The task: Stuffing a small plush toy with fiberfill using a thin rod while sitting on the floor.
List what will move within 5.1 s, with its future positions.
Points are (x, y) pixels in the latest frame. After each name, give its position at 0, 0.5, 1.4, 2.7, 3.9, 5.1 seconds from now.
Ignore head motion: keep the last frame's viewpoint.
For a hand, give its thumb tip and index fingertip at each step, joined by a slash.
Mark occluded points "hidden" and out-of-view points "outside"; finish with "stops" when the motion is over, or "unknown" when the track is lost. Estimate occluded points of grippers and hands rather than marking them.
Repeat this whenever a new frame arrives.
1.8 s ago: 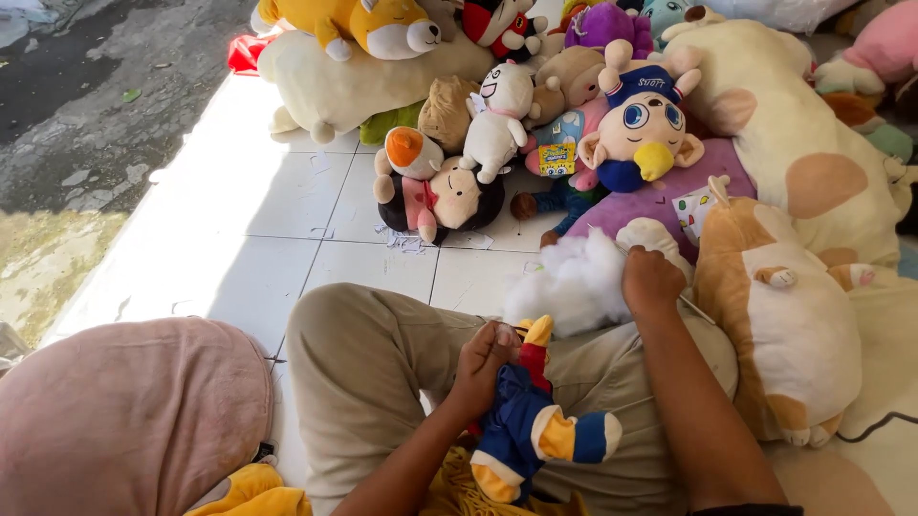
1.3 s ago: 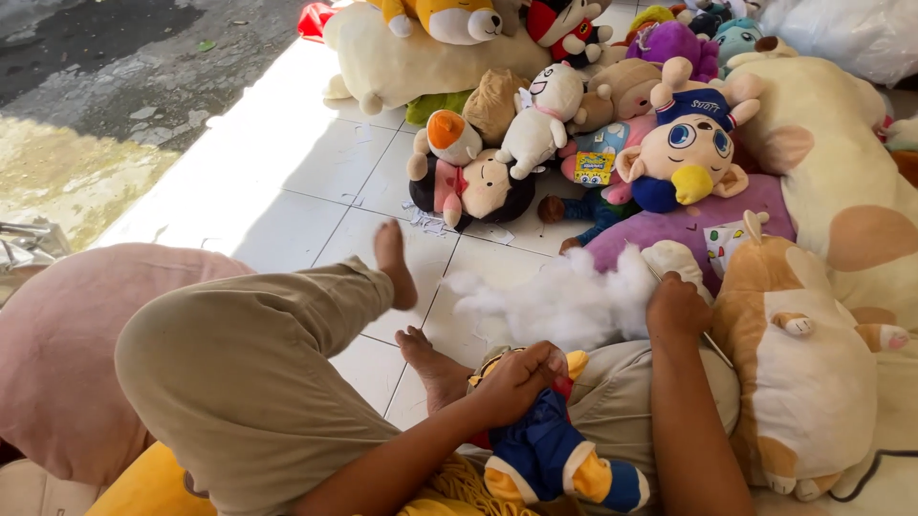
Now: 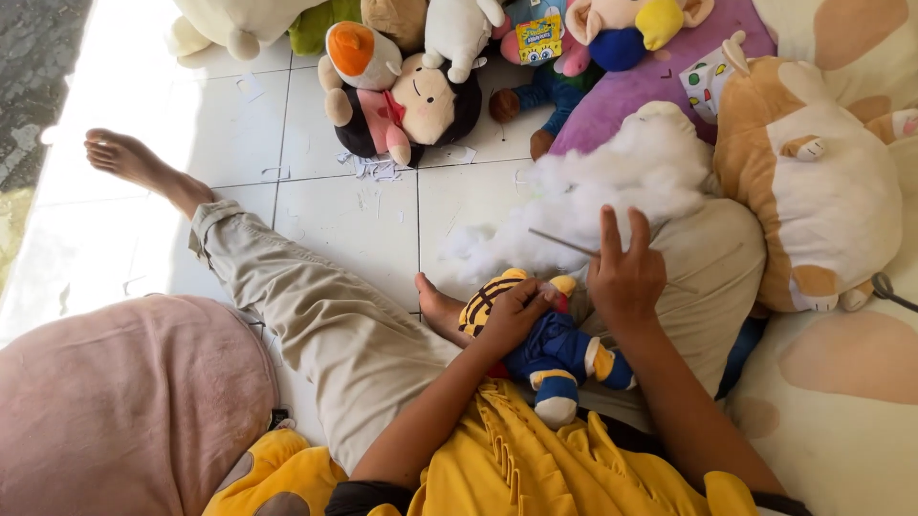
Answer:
small tiger plush in blue overalls: (545, 344) (538, 344) (526, 343) stops
thin metal rod: (591, 254) (549, 302) (550, 336) (524, 327) (542, 338) (546, 333)
left hand: (547, 291)/(552, 299) (534, 283)/(535, 309) (537, 313)/(531, 318) (529, 303)/(529, 306) (538, 310)/(538, 312) (538, 310)/(537, 311)
right hand: (617, 243)/(610, 207) (540, 303)/(532, 284) (543, 326)/(535, 311) (531, 323)/(544, 326) (557, 339)/(548, 331) (546, 339)/(546, 335)

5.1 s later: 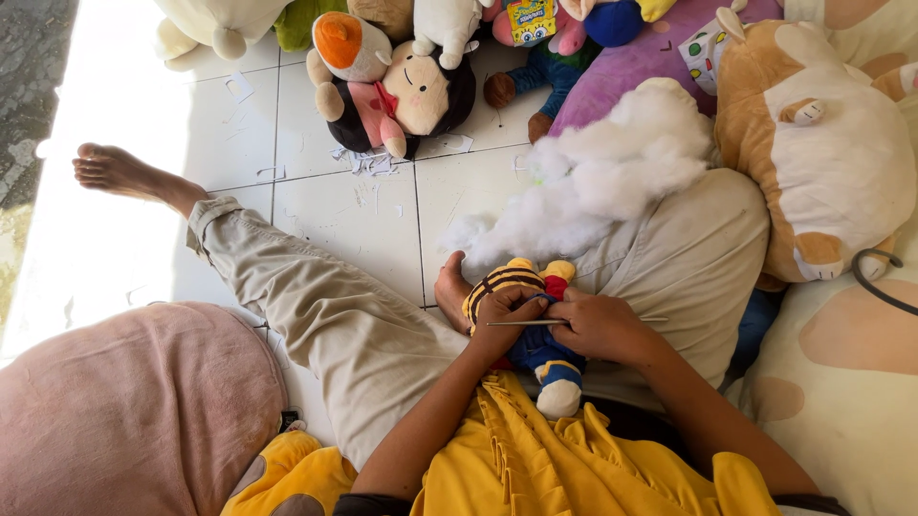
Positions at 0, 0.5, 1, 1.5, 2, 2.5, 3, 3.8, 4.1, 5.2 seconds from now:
small tiger plush in blue overalls: (536, 338) (542, 334) (529, 333) (529, 333) (529, 333) (529, 333) (529, 333) (532, 333) (530, 332) (483, 309)
thin metal rod: (552, 322) (563, 298) (650, 107) (529, 170) (480, 151) (575, 189) (534, 164) (462, 179) (561, 176) (709, 21)
pile of white fiberfill: (602, 175) (602, 175) (591, 181) (520, 221) (438, 187) stops
purple eggplant plush: (645, 57) (645, 57) (645, 57) (645, 57) (645, 57) (605, 95) (615, 94) (615, 94) (618, 84) (683, 30)
left hand: (542, 299)/(542, 300) (539, 302)/(540, 306) (515, 213)/(471, 209) (502, 241)/(484, 227) (372, 193)/(376, 198) (429, 223)/(386, 216) (418, 227)/(388, 227) (539, 368)/(552, 320) (516, 349)/(530, 330) (452, 297)/(461, 276)
right hand: (553, 328)/(552, 325) (558, 290)/(556, 298) (654, 119)/(660, 106) (534, 186)/(534, 180) (481, 167)/(489, 141) (568, 218)/(589, 200) (527, 190)/(530, 183) (453, 200)/(466, 173) (538, 210)/(568, 171) (699, 16)/outside

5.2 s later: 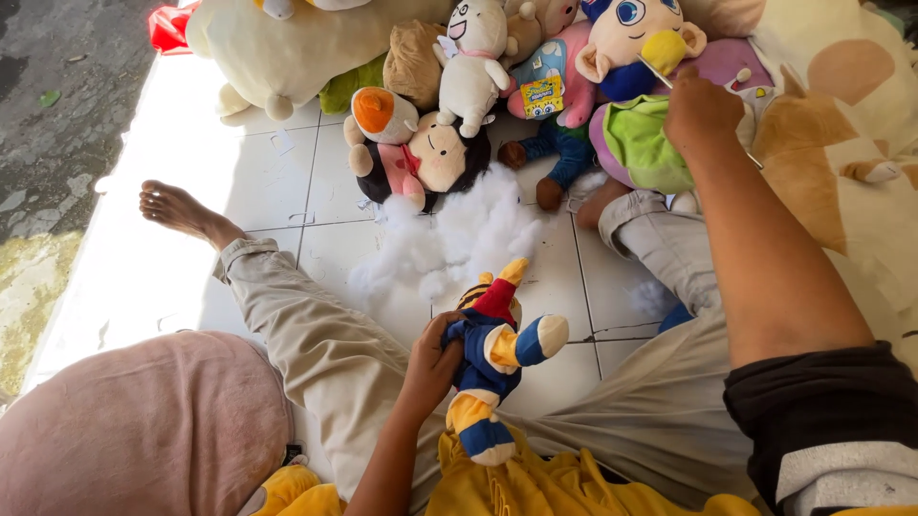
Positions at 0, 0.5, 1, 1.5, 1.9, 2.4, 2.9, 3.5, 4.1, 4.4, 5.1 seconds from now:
small tiger plush in blue overalls: (488, 355) (511, 332) (550, 426) (536, 410) (524, 406) (542, 276) stops
thin metal rod: (696, 112) (676, 81) (727, 97) (744, 99) (726, 113) (735, 150) (768, 165) (723, 161) (715, 176) (590, 185) (513, 200)
purple eggplant plush: (674, 118) (690, 94) (681, 110) (710, 94) (705, 86) (708, 86) (727, 84) (714, 86) (698, 102) (661, 131) (661, 131)
small white fluffy scrap: hidden hidden hidden hidden hidden hidden (633, 146) (605, 186) (579, 170) (555, 206) hidden
left hand: (458, 341)/(468, 322) (511, 292)/(528, 278) (539, 388)/(560, 379) (536, 368)/(556, 364) (529, 380)/(540, 379) (611, 209)/(626, 200) (636, 165)/(630, 159) (588, 187)/(592, 188) (566, 174)/(573, 175) (541, 207)/(550, 205) (392, 250)/(354, 257)
right hand: (686, 107)/(691, 87) (688, 101)/(689, 87) (734, 121)/(729, 106) (746, 112)/(736, 80) (734, 123)/(720, 104) (726, 183)/(720, 157) (758, 183)/(752, 161) (726, 176)/(713, 159) (700, 197)/(697, 175) (575, 194)/(591, 168) (490, 221)/(515, 198)

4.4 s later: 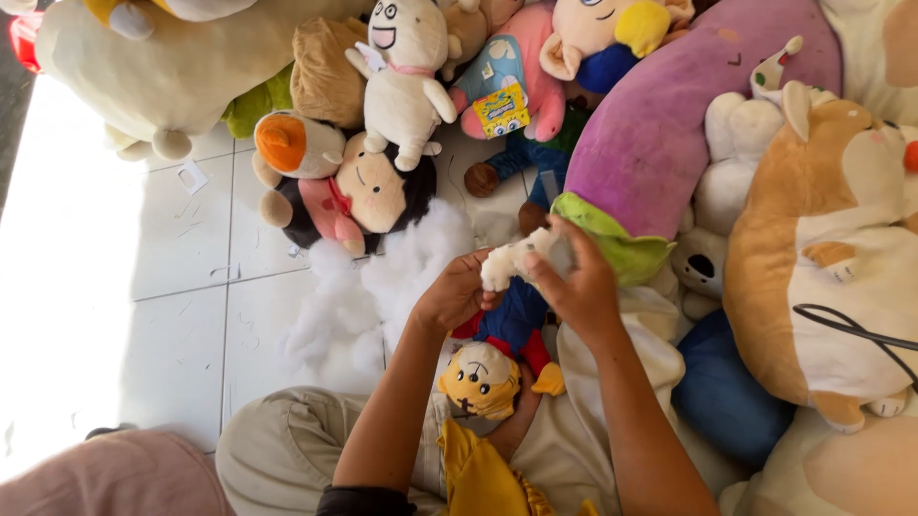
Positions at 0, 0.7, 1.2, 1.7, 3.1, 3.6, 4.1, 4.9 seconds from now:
small tiger plush in blue overalls: (499, 348) (499, 348) (499, 348) (499, 348) (506, 348) (474, 413) outside (465, 499)
thin metal rod: (554, 247) (466, 246) (476, 302) (511, 207) (537, 392) (505, 409) (474, 510) (698, 342)
pile of white fiberfill: (373, 294) (397, 285) (426, 274) (413, 287) (428, 294) (440, 296) (433, 347) (433, 347)
purple eggplant plush: (667, 136) (667, 136) (667, 136) (667, 136) (667, 136) (667, 136) (667, 136) (655, 173)
small white fluffy scrap: (516, 258) hidden hidden (493, 305) (493, 305) (493, 305) hidden hidden
left hand: (499, 265)/(509, 261) (333, 309)/(290, 320) (420, 346)/(428, 306) (349, 295)/(314, 292) (410, 324)/(389, 312) (425, 340)/(416, 312) (410, 406)/(418, 365) (448, 436)/(472, 439)
right hand: (535, 261)/(554, 221) (440, 278)/(469, 240) (453, 326)/(465, 288) (510, 223)/(509, 221) (485, 388)/(491, 365) (481, 432)/(496, 385) outside/(459, 482) (645, 292)/(661, 263)

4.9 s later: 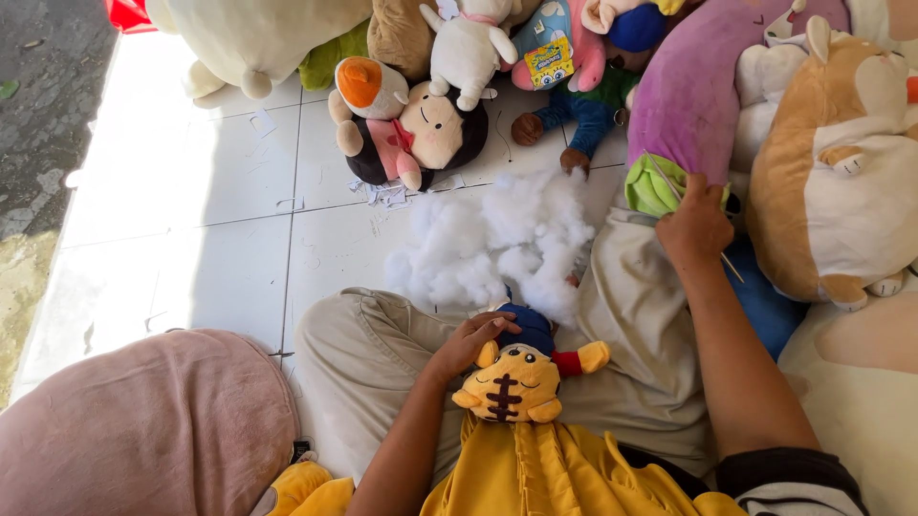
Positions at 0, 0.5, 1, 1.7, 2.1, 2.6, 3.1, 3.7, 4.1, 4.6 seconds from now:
small tiger plush in blue overalls: (516, 367) (517, 363) (511, 348) (514, 350) (524, 355) (513, 341) (569, 284) (462, 260) (508, 315) (498, 303)
thin metal rod: (720, 255) (745, 283) (729, 170) (758, 240) (689, 225) (546, 303) (668, 234) (637, 257) (551, 278) (573, 274)
purple eggplant plush: (688, 103) (698, 121) (712, 107) (701, 123) (682, 127) (668, 146) stops
left hand: (502, 318)/(520, 328) (505, 314)/(520, 331) (500, 300)/(514, 322) (492, 310)/(511, 326) (485, 310)/(497, 313) (467, 303)/(475, 326) (435, 317)/(419, 291) (467, 309)/(400, 259) (519, 361)/(444, 276) (501, 333)/(416, 275)
right hand: (674, 215)/(690, 186) (703, 250)/(710, 221) (719, 208)/(732, 179) (743, 246)/(737, 213) (684, 249)/(692, 213) (535, 317)/(534, 307) (625, 288)/(613, 240) (605, 272)/(598, 239) (527, 291)/(533, 270) (533, 290)/(532, 249)

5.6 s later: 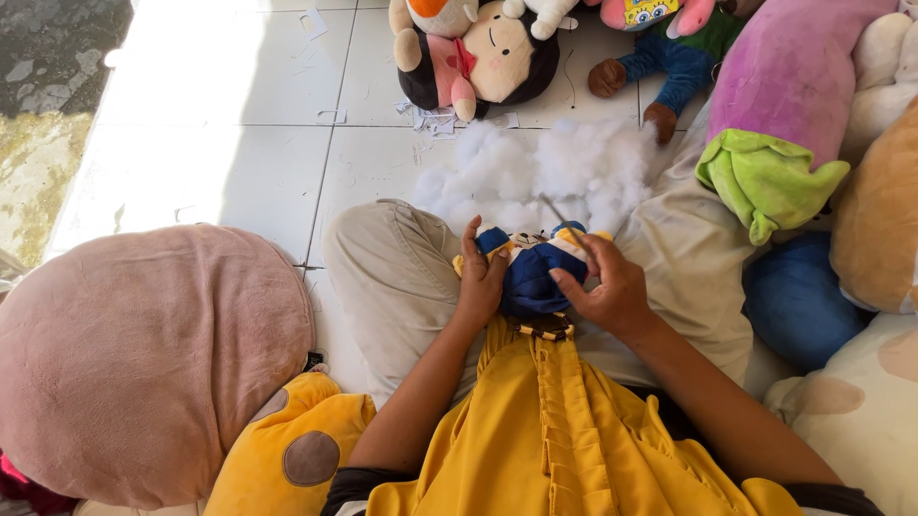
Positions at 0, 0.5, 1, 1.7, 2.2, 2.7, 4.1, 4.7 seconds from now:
small tiger plush in blue overalls: (536, 275) (532, 273) (536, 270) (532, 278) (542, 250) (550, 241) (556, 279) (547, 272)
thin metal rod: (571, 229) (542, 244) (591, 225) (597, 243) (608, 231) (648, 208) (584, 223) (588, 222)
left hand: (499, 252)/(475, 217) (493, 251)/(465, 223) (492, 249)/(464, 223) (501, 247)/(481, 217) (576, 298)/(561, 272) (540, 284)/(547, 277) (535, 267)/(535, 251) (533, 222)/(542, 237)
right hand: (553, 272)/(578, 240) (562, 287)/(550, 244) (580, 266)/(582, 241) (564, 268)/(583, 225) (586, 237)/(593, 242) (603, 234)/(628, 238) (576, 257)/(574, 254) (568, 251)/(572, 249)

